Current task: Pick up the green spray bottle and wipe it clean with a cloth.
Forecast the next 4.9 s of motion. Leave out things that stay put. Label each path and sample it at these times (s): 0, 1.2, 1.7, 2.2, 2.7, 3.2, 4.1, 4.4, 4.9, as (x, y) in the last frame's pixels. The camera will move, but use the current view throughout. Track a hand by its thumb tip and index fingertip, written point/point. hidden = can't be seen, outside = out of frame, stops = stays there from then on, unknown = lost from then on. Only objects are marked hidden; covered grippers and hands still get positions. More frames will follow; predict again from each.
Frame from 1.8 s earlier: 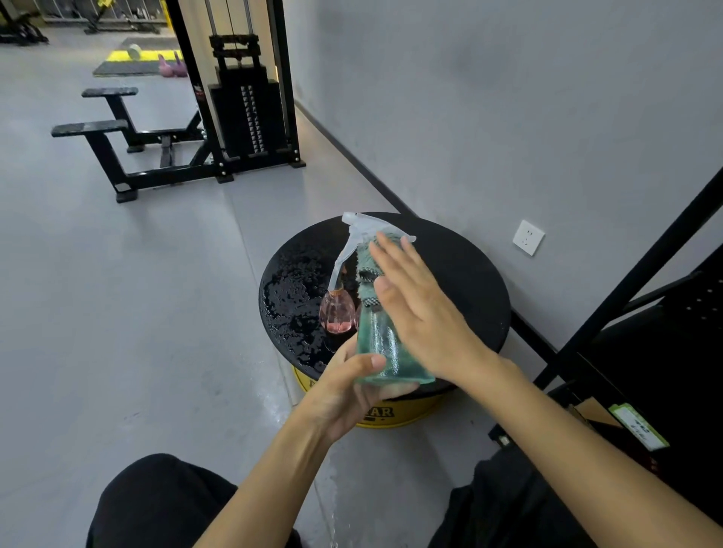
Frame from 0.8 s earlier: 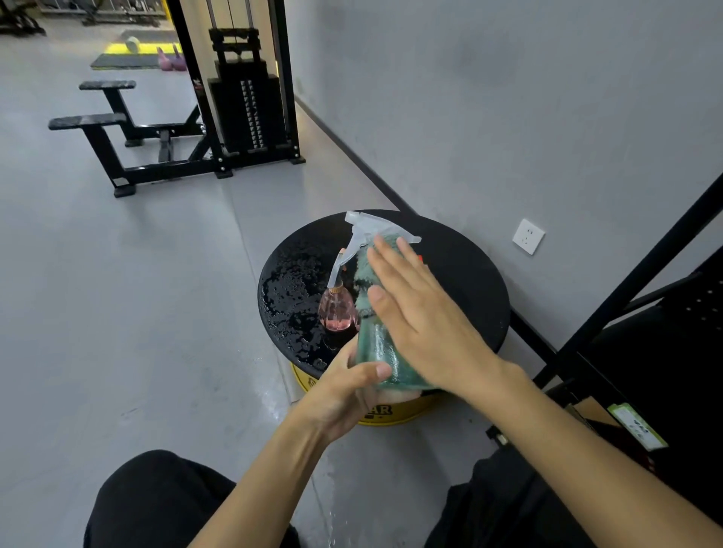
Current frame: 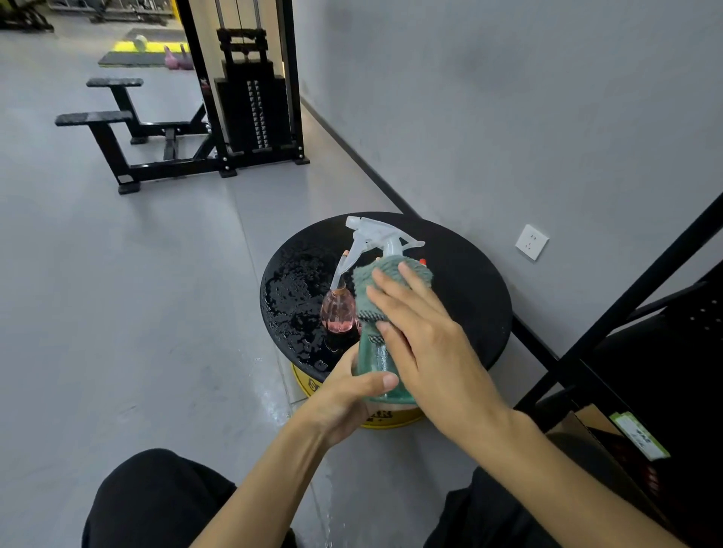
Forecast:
green spray bottle: (387, 322) (399, 337) (398, 337) (393, 334) (401, 336) stops
green cloth: (386, 287) (373, 247) (370, 244) (372, 246) (384, 257) (382, 252) (384, 247) (387, 237) (380, 240)
left hand: (408, 389)/(411, 345) (412, 395)/(419, 349) (409, 390)/(416, 344) (409, 380)/(411, 339) (418, 388)/(418, 348) (428, 399)/(425, 351) (412, 381)/(417, 341) (419, 379)/(419, 342) (424, 387)/(421, 342)
right hand: (383, 318)/(368, 279) (346, 296)/(348, 239) (353, 289)/(358, 229) (358, 283)/(366, 231) (384, 289)/(393, 238) (387, 275)/(389, 229) (390, 276)/(385, 233) (395, 267)/(396, 220) (388, 267)/(388, 222)

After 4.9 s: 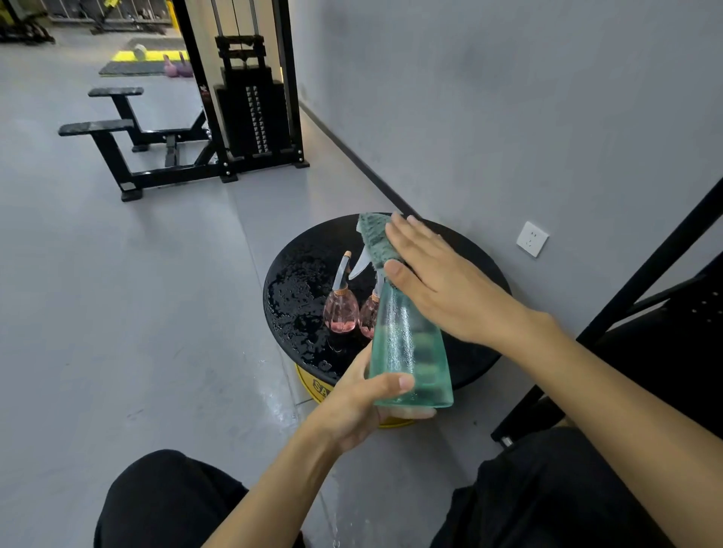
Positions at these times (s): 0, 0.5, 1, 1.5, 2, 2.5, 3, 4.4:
right hand: (388, 264)/(387, 221) (382, 264)/(382, 220) (361, 276)/(360, 229) (353, 277)/(353, 229) (363, 268)/(362, 226) (370, 274)/(362, 241) (371, 269)/(370, 235) (363, 278)/(359, 232)

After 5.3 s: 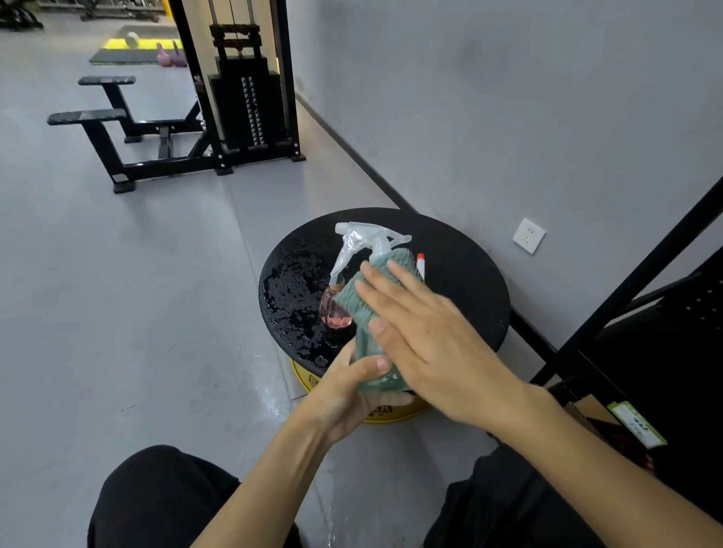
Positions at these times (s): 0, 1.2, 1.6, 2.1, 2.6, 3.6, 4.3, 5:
green cloth: (373, 294) (380, 267) (374, 286) (372, 287) (382, 296) (383, 312) (383, 282) (381, 284)
left hand: (406, 363)/(407, 330) (393, 342)/(423, 328) (402, 342)/(414, 320) (396, 329)/(416, 319) (394, 331)/(410, 311) (366, 319)/(410, 313) (370, 316)/(417, 315) (362, 306)/(409, 304)
right hand: (373, 313)/(355, 267) (386, 282)/(377, 237) (388, 304)/(374, 257) (382, 303)/(374, 254) (390, 320)/(379, 266) (385, 329)/(375, 276) (392, 290)/(380, 244) (391, 291)/(382, 242)

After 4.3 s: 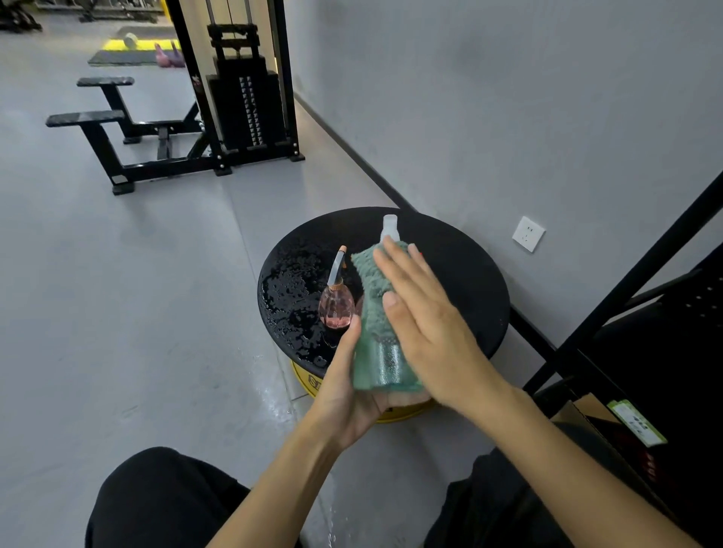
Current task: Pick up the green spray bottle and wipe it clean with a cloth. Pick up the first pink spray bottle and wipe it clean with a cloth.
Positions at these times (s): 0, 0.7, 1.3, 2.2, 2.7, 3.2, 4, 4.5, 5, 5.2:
green spray bottle: (389, 316) (382, 311) (377, 301) (354, 290) (316, 276) (293, 296) (290, 299) stops
green cloth: (378, 282) (376, 284) (371, 307) (359, 316) (375, 334) (377, 332) (375, 336) (379, 338) (386, 344) (384, 347)
pink spray bottle with grey trigger: (337, 296) (337, 296) (337, 296) (337, 296) (337, 296) (337, 296) (337, 296) (336, 295) (337, 304) (336, 313)
left hand: (366, 317)/(413, 315) (358, 307)/(406, 304) (348, 307)/(399, 306) (318, 286)/(379, 296) (331, 287)/(334, 284) (302, 314)/(299, 301) (297, 325)/(277, 297) (332, 303)/(324, 281) (344, 308)/(334, 295) (346, 324)/(332, 303)
right hand: (387, 290)/(376, 244) (387, 292)/(378, 242) (368, 327)/(353, 273) (351, 361)/(342, 299) (376, 333)/(360, 296) (379, 327)/(367, 300) (375, 332)/(365, 310) (376, 332)/(364, 309) (385, 340)/(374, 318) (384, 344)/(372, 321)

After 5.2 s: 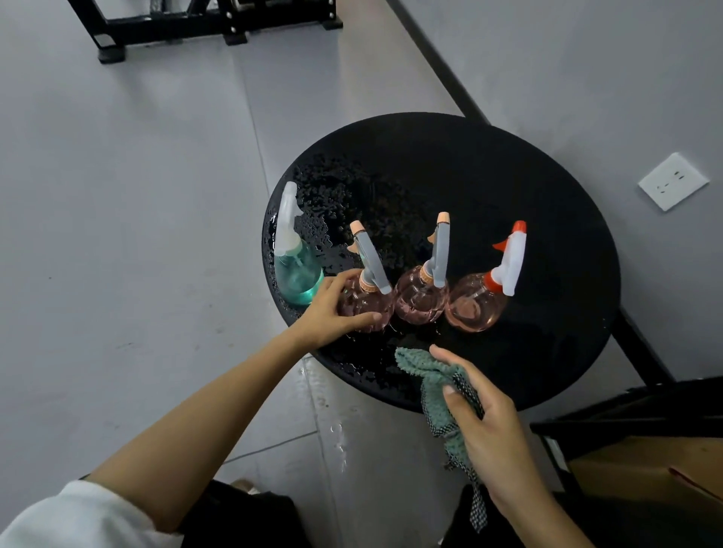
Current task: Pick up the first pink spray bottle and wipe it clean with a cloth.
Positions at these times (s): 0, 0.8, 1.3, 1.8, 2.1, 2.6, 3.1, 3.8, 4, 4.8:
green cloth: (443, 395) (476, 364) (441, 322) (577, 510) outside outside outside (584, 526) outside (555, 501)
pink spray bottle with grey trigger: (367, 288) (380, 318) (435, 406) (489, 530) (484, 473) (485, 500) (485, 496) outside outside outside
left hand: (381, 318)/(363, 274) (392, 328)/(392, 307) (445, 368)/(479, 331) (467, 460)/(594, 448) (453, 444)/(528, 387) (465, 445)/(575, 441) (462, 454)/(561, 426) (515, 525)/(596, 501) (500, 528)/(608, 524) (479, 545)/outside
right hand: (442, 384)/(428, 347) (482, 346)/(471, 300) (469, 381)/(445, 279) outside/(611, 373) outside outside/(554, 531) outside/(574, 511) outside/(604, 385) outside/(577, 455) outside/(564, 401)

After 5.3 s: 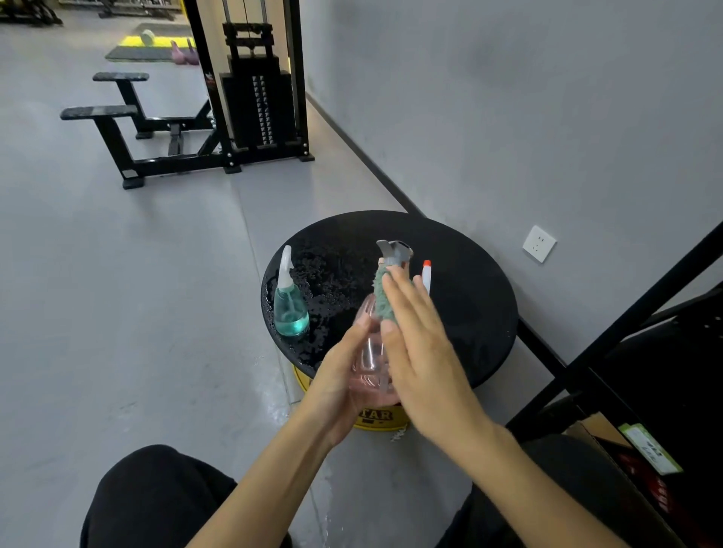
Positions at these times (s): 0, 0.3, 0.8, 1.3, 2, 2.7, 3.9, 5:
green cloth: (383, 294) (381, 299) (381, 287) (389, 284) (384, 320) (365, 299) (377, 282) (380, 325)
left hand: (378, 315)/(409, 318) (371, 308)/(406, 310) (366, 316)/(406, 320) (367, 316)/(409, 320) (357, 326)/(394, 331) (354, 320)/(393, 333) (362, 320)/(407, 340) (348, 324)/(393, 340)
right hand: (387, 313)/(385, 264) (380, 324)/(381, 268) (384, 309)/(381, 257) (381, 305)/(390, 250) (368, 360)/(353, 303) (373, 316)/(360, 273) (388, 290)/(377, 253) (405, 299)/(378, 290)

